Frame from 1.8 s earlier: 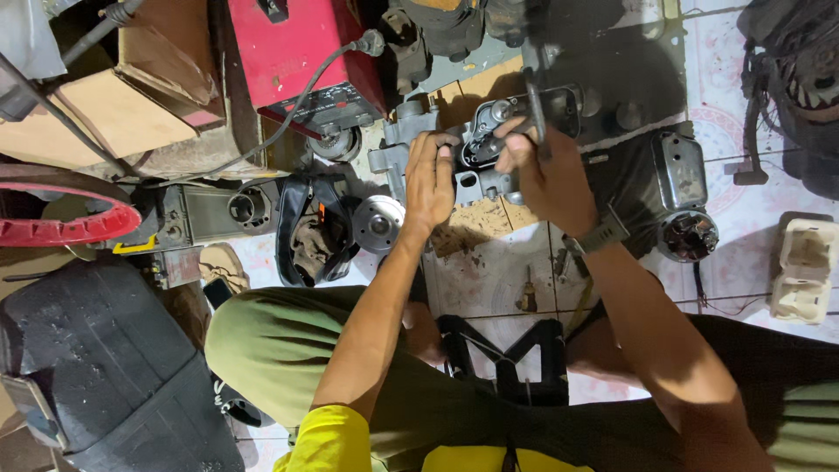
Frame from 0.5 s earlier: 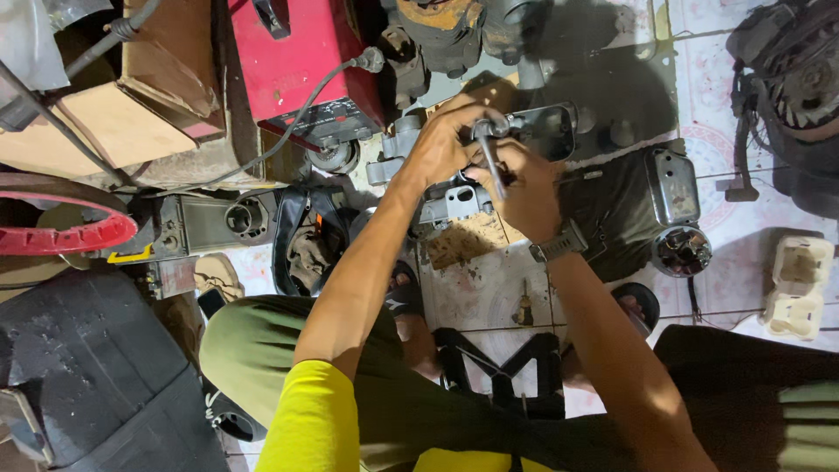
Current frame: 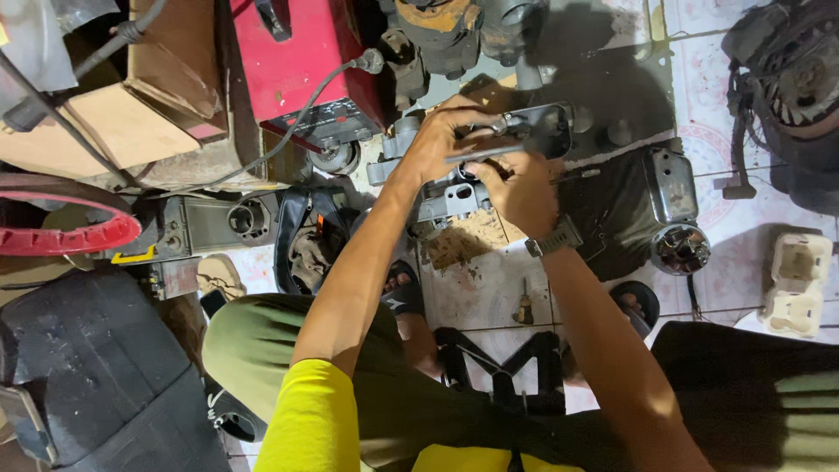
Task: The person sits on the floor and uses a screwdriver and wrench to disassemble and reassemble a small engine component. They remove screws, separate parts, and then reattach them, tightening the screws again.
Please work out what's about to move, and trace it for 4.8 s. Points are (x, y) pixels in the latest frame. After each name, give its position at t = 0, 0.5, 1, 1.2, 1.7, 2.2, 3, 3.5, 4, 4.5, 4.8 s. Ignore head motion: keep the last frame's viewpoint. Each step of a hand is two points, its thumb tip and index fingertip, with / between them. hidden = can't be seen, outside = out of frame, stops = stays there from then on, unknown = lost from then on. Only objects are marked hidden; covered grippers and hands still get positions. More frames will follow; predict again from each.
left hand: (494, 142)/(501, 128) (473, 174)/(480, 146) (495, 164)/(489, 155) (495, 167)/(493, 157) (487, 175)/(486, 162) (486, 172)/(484, 162) (492, 175)/(488, 163) (495, 179)/(490, 169) (490, 173)/(492, 163) stops
right hand: (475, 167)/(478, 166) (470, 163)/(468, 160) (480, 162)/(480, 162) (487, 175)/(486, 150) (490, 173)/(494, 152) (519, 150)/(468, 133) (519, 161)/(455, 147) (504, 159)/(502, 153) (504, 164)/(476, 129) (509, 149)/(457, 129) (515, 149)/(525, 150)

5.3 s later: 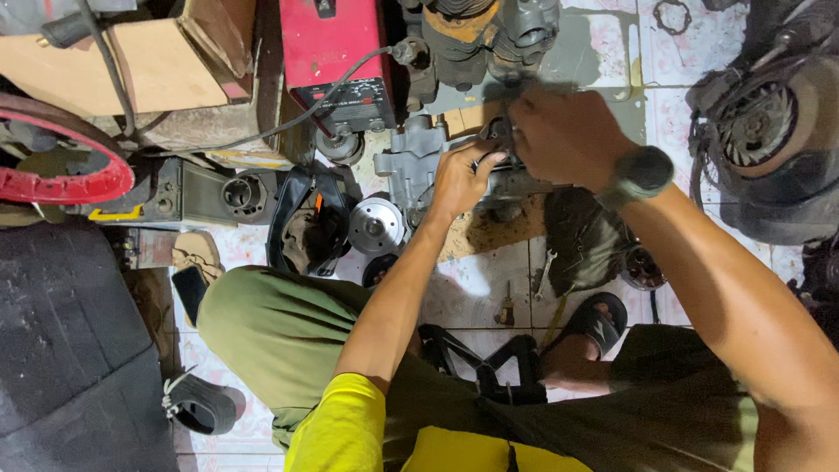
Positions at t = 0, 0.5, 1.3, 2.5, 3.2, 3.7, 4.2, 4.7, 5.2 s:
right hand: (519, 135)/(531, 130) (501, 136)/(536, 152) (537, 146)/(552, 158) (526, 138)/(509, 124) (526, 150)/(489, 114) (520, 140)/(535, 156) (528, 139)/(516, 128) (512, 143)/(486, 110) (502, 149)/(534, 144)

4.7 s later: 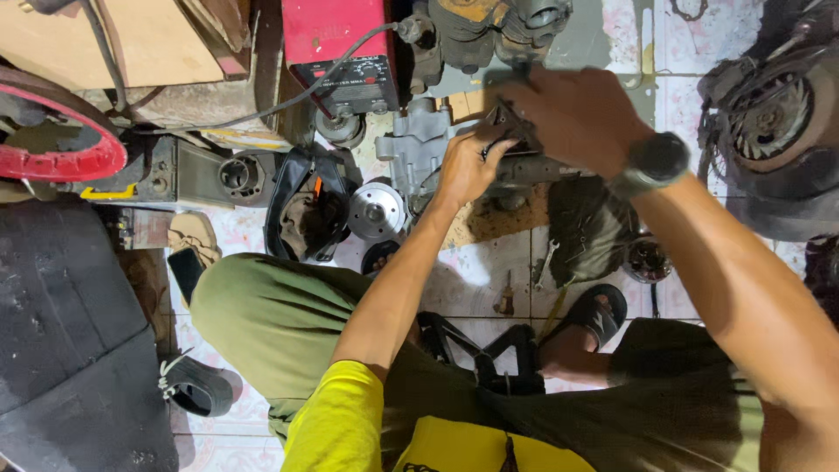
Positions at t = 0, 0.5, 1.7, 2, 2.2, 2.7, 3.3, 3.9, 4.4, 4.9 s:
right hand: (519, 130)/(494, 94) (509, 136)/(542, 131) (531, 129)/(519, 106) (503, 127)/(542, 135) (546, 127)/(493, 95) (504, 124)/(539, 140) (489, 143)/(541, 134) (522, 128)/(513, 96) (524, 125)/(509, 115) (496, 131)/(536, 148)

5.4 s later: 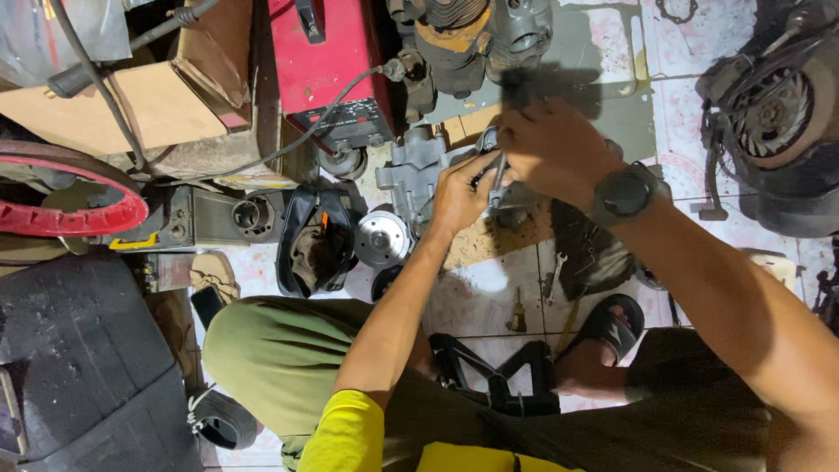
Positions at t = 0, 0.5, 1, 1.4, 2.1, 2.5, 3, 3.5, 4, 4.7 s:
L-shaped metal socket wrench: (499, 168) (495, 154) (486, 149) (493, 143) (487, 142) (498, 167) (487, 149) (476, 157) (465, 155) (472, 157)
left hand: (492, 177)/(500, 161) (494, 174)/(498, 165) (493, 173)/(503, 165) (494, 173)/(502, 160) (491, 174)/(501, 163) (492, 174)/(499, 149) (491, 174)/(499, 169) (489, 173)/(500, 166) (451, 172)/(464, 148) (449, 180)/(463, 156)
right hand: (501, 178)/(506, 140) (508, 148)/(480, 129) (491, 165)/(521, 168) (502, 151)/(483, 137) (484, 152)/(526, 173) (510, 153)/(505, 144) (487, 155)/(525, 163) (496, 166)/(485, 160) (478, 182)/(494, 161) (476, 145)/(495, 156)

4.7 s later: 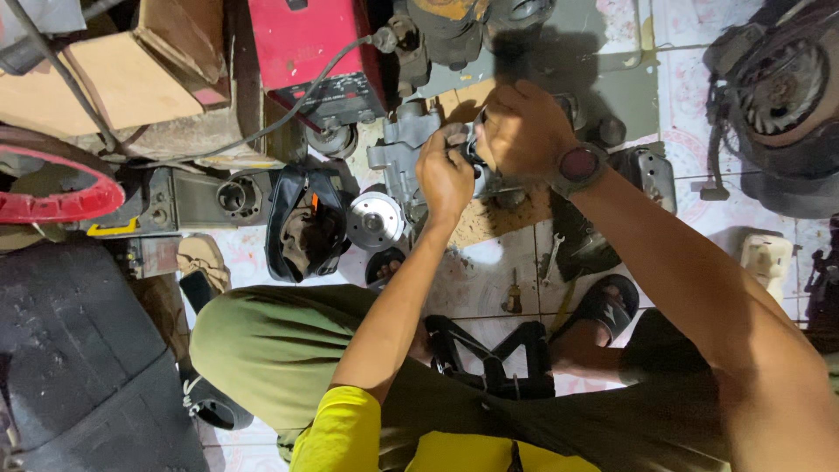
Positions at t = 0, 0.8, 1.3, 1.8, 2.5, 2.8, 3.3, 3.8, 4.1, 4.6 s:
L-shaped metal socket wrench: (472, 139) (488, 157) (492, 117) (481, 99) (479, 94) (471, 96) (471, 94) (480, 93) stops
small thin screwdriver: hidden hidden hidden hidden hidden (583, 143) (515, 134) (510, 130) (508, 130) (516, 128)
left hand: (447, 164)/(462, 138) (490, 169)/(495, 168) (486, 128)/(495, 118) (485, 127)/(485, 101) (483, 122)/(481, 100) (471, 123)/(471, 102) (469, 121)/(472, 98) stops
right hand: (477, 127)/(497, 138) (483, 124)/(499, 138) (635, 130)/(666, 81) (601, 225)/(601, 236) (618, 208)/(622, 208) (575, 144)/(582, 142) (504, 142)/(507, 136) (511, 132)/(516, 137) stops

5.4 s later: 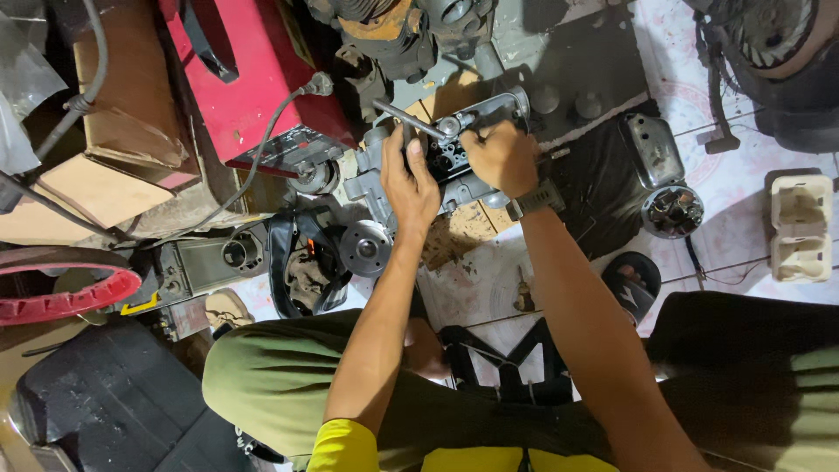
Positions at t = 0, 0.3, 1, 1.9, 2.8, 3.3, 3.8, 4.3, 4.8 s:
L-shaped metal socket wrench: (410, 121) (410, 123) (402, 127) (403, 127) (407, 125) (409, 124) (411, 123) (413, 123) (450, 115)
left hand: (412, 150)/(410, 128) (416, 153)/(405, 131) (410, 157)/(399, 130) (409, 154)/(400, 131) (409, 156)/(400, 131) (408, 156)/(403, 131) (409, 156)/(405, 132) (413, 156)/(406, 131) (441, 159)/(425, 132)
right hand: (470, 148)/(470, 157) (631, 136)/(611, 134) (577, 193)/(584, 204) (575, 184)/(578, 184) (471, 145)/(465, 143) (462, 149)/(460, 147) (463, 151)/(465, 149) (461, 143)/(466, 145) (437, 141)/(435, 135)

